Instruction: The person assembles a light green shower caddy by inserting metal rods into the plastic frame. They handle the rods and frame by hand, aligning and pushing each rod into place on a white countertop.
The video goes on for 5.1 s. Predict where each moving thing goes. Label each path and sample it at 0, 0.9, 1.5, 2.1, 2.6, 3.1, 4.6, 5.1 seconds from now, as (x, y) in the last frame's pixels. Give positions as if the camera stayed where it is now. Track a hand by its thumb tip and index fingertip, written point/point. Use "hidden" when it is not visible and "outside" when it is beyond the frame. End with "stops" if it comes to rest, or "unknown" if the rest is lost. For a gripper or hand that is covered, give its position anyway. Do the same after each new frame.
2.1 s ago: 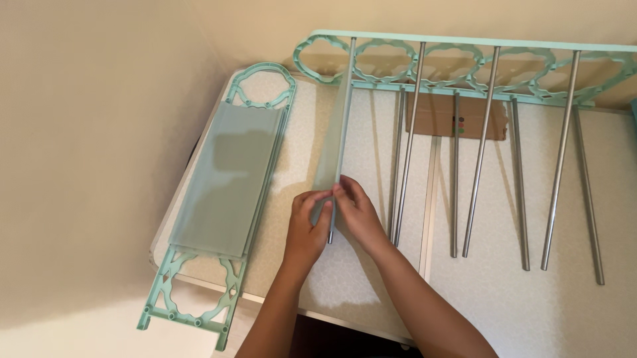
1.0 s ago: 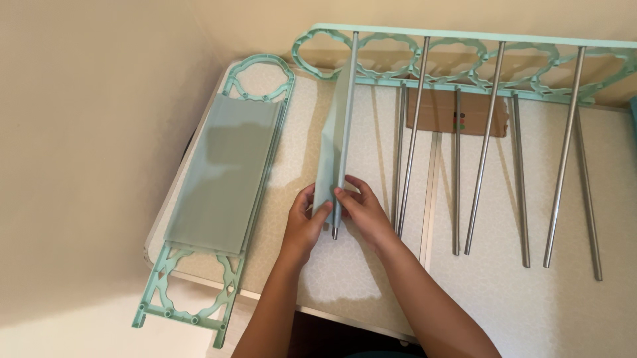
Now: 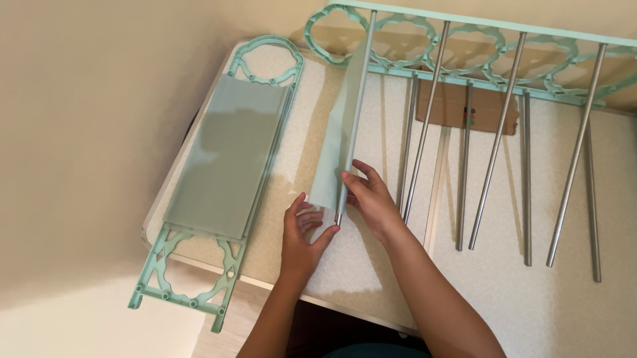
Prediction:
light green shelf sheet: (339, 127) (340, 133) (343, 135) (352, 133) (352, 133) (354, 134) (322, 225) (320, 226)
light green plastic frame with rods: (506, 60) (506, 60) (506, 60) (506, 60) (506, 60) (518, 56) stops
left hand: (337, 230)/(302, 194) (335, 228)/(303, 195) (335, 153)/(320, 150) (367, 164)/(343, 151) (365, 160)/(349, 150) (368, 158)/(356, 154) (322, 217)/(298, 186) (349, 185)/(323, 162)
right hand: (346, 171)/(352, 162) (343, 180)/(351, 172) (342, 190)/(353, 178) (429, 203)/(451, 183) (431, 185)/(417, 187) (435, 182)/(425, 175) (417, 169)/(409, 160) (416, 168)/(409, 159)

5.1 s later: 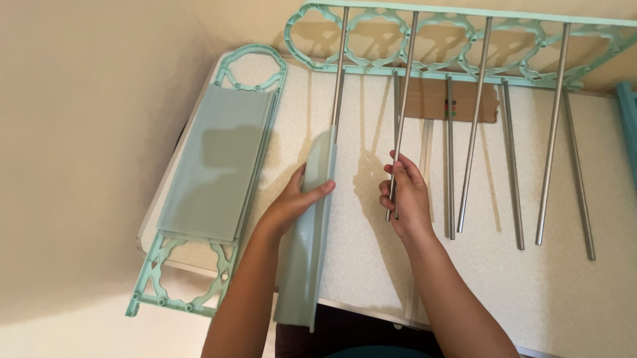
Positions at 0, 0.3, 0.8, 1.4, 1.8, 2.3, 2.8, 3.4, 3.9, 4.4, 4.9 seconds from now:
light green shelf sheet: (310, 229) (299, 257) (277, 295) (288, 267) (313, 212) (334, 178) (341, 175) (298, 141) (246, 155) (217, 147) (216, 166)
light green plastic frame with rods: (482, 48) (481, 48) (482, 53) (484, 52) (460, 56) stops
left hand: (333, 186)/(309, 166) (330, 215)/(308, 190) (306, 278)/(283, 236) (303, 270)/(279, 216) (325, 194)/(296, 153) (340, 154)/(307, 130) (346, 154)/(315, 133) (267, 186)/(317, 169) (199, 205)/(196, 191) (155, 155)/(142, 139) (166, 164)/(161, 153)
right hand: (398, 165)/(391, 156) (397, 166)/(390, 158) (395, 166)/(387, 158) (384, 170)/(393, 156) (381, 177)/(400, 156) (390, 199)/(391, 178) (378, 207)/(381, 188) (355, 183)/(347, 177) (304, 181)/(303, 174) (250, 178)/(257, 161) (235, 188)/(242, 159)

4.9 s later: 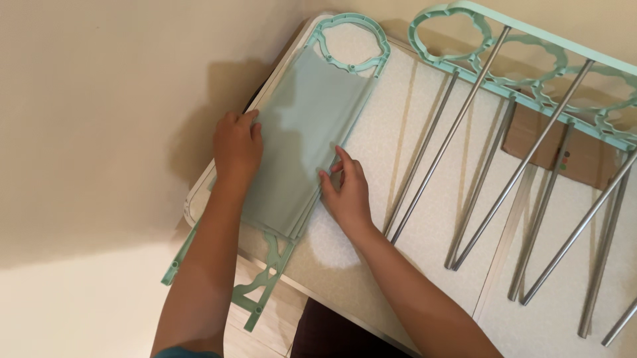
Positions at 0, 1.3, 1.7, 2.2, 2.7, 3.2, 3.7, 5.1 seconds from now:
silver metal rod: (625, 318) (625, 318) (625, 318) (625, 318) outside outside outside outside
light green plastic frame with rods: (585, 89) (585, 89) (585, 89) (585, 89) (585, 89) (608, 107) (590, 105) (636, 112)
left hand: (257, 126)/(256, 113) (361, 177)/(348, 143) (474, 255)/(474, 225) (503, 248)/(484, 212) (487, 228)/(487, 205) (538, 255)/(534, 219) (558, 275)/(552, 244) (590, 268)/(585, 231)
right hand: (321, 174)/(337, 146) (379, 207)/(388, 175) (522, 268)/(528, 245) outside outside outside outside outside

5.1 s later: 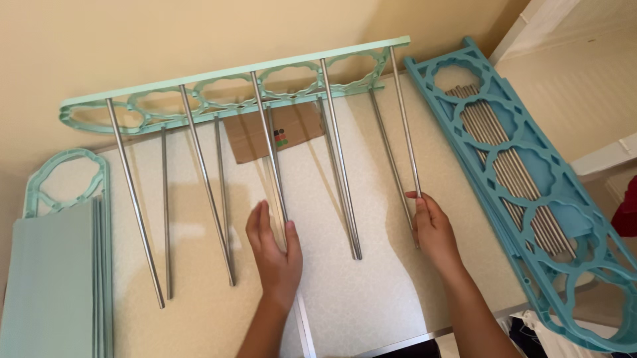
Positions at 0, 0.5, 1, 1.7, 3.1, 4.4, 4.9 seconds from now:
silver metal rod: (406, 127) (404, 131) (401, 126) (396, 123) (396, 126) (385, 129) (399, 119)
left hand: (288, 222)/(264, 201) (363, 73)/(361, 38) (347, 62)/(348, 59) (349, 61)/(346, 62) (353, 58)/(348, 59) (347, 62)/(343, 63) (345, 60)/(344, 60)
right hand: (418, 201)/(404, 199) (414, 206)/(400, 203) (415, 207)/(400, 205) (409, 206)/(397, 201) (408, 208)/(395, 204) (390, 213)/(377, 208) (420, 205)/(407, 199)

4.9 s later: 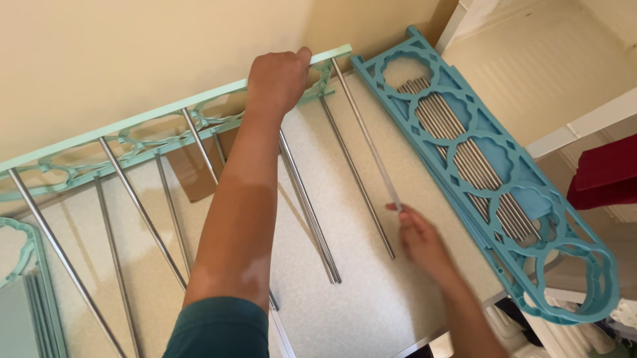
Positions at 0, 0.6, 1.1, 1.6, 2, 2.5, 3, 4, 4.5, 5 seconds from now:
silver metal rod: (367, 136) (373, 137) (346, 149) (346, 149) (377, 158) (381, 148) (381, 148) (239, 217) (36, 357) outside
light green plastic frame with rods: (179, 129) (179, 129) (179, 133) (179, 128) (176, 132) (178, 129) (187, 116) stops
left hand: (297, 68)/(296, 68) (299, 71)/(296, 71) (295, 72)/(291, 72) (297, 71)/(296, 70) (297, 64)/(294, 65) (312, 68)/(300, 57) (334, 97)/(323, 64) (239, 300)/(231, 268) outside outside
right hand: (402, 217)/(387, 210) (410, 213)/(394, 209) (366, 234)/(355, 227) (357, 236)/(342, 232) (401, 229)/(385, 225) (396, 238)/(384, 230) (397, 239)/(385, 232) (251, 341)/(242, 303) outside/(198, 353) outside/(195, 353)

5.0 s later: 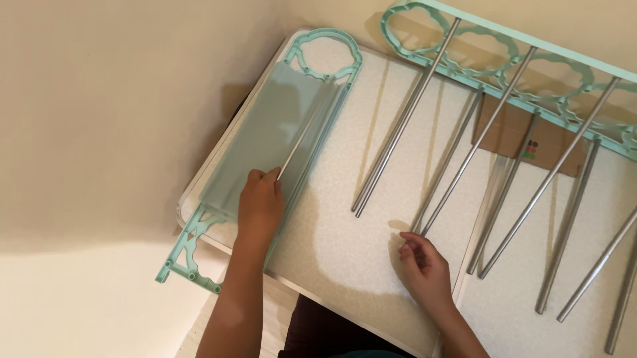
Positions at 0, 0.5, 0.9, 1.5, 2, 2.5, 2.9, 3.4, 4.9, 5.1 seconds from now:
light green plastic frame with rods: (562, 94) (562, 94) (562, 94) (562, 94) (562, 94) (562, 94) (562, 94) (571, 97) (513, 97) (514, 96)
left hand: (277, 182)/(278, 169) (280, 184)/(282, 171) (283, 181)/(282, 171) (293, 183)/(293, 168) (401, 237)/(410, 226) (470, 263)/(484, 253) (518, 272)/(523, 239) (531, 292)/(540, 259) outside outside
right hand: (404, 250)/(401, 236) (400, 249)/(397, 240) (403, 247)/(399, 238) (408, 242)/(402, 235) (498, 269)/(489, 255) (601, 294)/outside (593, 287)/(598, 274) (621, 296)/(608, 279) (604, 292)/(608, 272) (604, 291)/(611, 270)

